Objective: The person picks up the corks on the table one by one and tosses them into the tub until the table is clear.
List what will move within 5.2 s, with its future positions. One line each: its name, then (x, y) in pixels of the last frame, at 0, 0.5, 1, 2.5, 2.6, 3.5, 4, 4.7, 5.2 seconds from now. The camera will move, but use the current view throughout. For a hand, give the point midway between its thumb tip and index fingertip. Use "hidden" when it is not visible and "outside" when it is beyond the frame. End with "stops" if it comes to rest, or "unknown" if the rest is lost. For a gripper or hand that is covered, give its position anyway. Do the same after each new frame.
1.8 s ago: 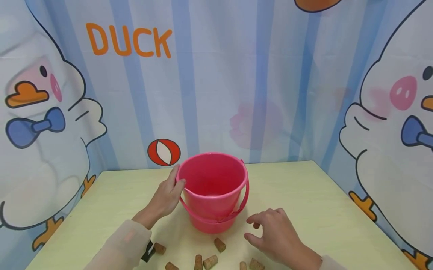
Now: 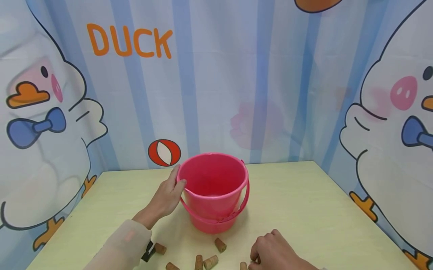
light tan cork: (256, 261) (257, 251) (255, 234) (244, 200) (243, 198) (231, 177) (226, 178) hidden hidden
right hand: (249, 256) (247, 246) (242, 229) (238, 195) (237, 194) (226, 175) (222, 175) (222, 177) (226, 179)

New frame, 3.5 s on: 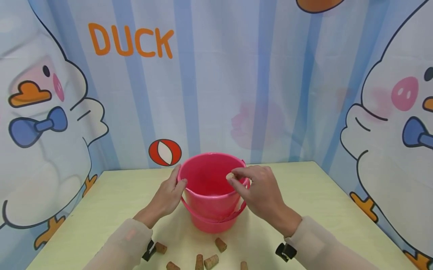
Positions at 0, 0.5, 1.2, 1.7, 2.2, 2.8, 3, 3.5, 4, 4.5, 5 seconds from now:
right hand: (227, 175) (223, 175) (223, 176) (227, 179) (232, 187) (233, 202) (235, 209) (235, 226) (235, 242) (237, 250) (237, 258)

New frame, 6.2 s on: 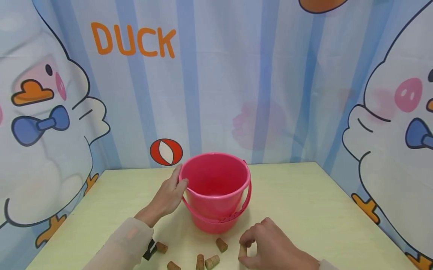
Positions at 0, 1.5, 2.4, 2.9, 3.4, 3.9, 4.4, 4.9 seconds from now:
pale beige cork: (243, 251) (238, 196) (232, 179) (231, 178) hidden hidden hidden hidden
right hand: (236, 247) (234, 192) (227, 178) (227, 178) (228, 174) (231, 174) (232, 181) (233, 189)

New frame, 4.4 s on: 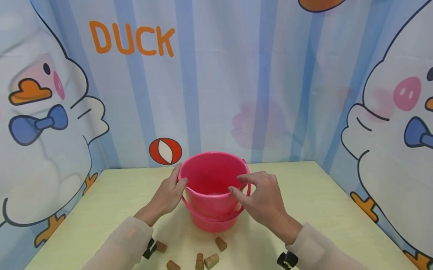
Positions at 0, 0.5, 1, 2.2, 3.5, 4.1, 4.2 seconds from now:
right hand: (232, 180) (232, 188) (233, 201) (222, 223) (222, 237) (219, 241) (219, 241)

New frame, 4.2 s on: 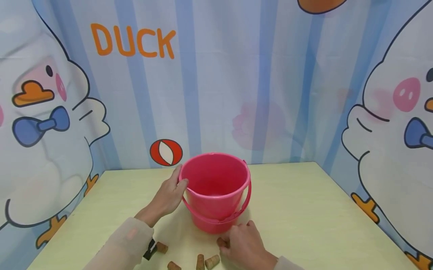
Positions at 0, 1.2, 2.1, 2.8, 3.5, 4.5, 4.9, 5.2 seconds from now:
brown cork: (223, 242) (227, 238) (229, 218) (228, 201) (227, 184) hidden hidden hidden
right hand: (220, 242) (224, 233) (225, 212) (225, 197) (226, 182) (228, 173) (235, 164) (238, 162)

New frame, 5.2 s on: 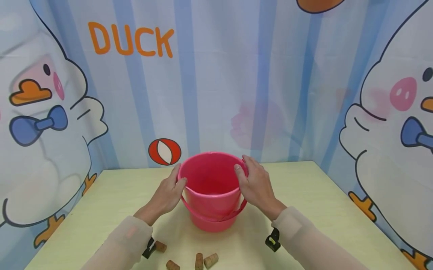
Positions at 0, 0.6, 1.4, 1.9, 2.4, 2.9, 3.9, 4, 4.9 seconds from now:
reddish brown cork: (160, 247) (160, 247) (160, 247) (160, 247) (160, 247) (160, 246) (164, 239) (165, 236) (177, 207)

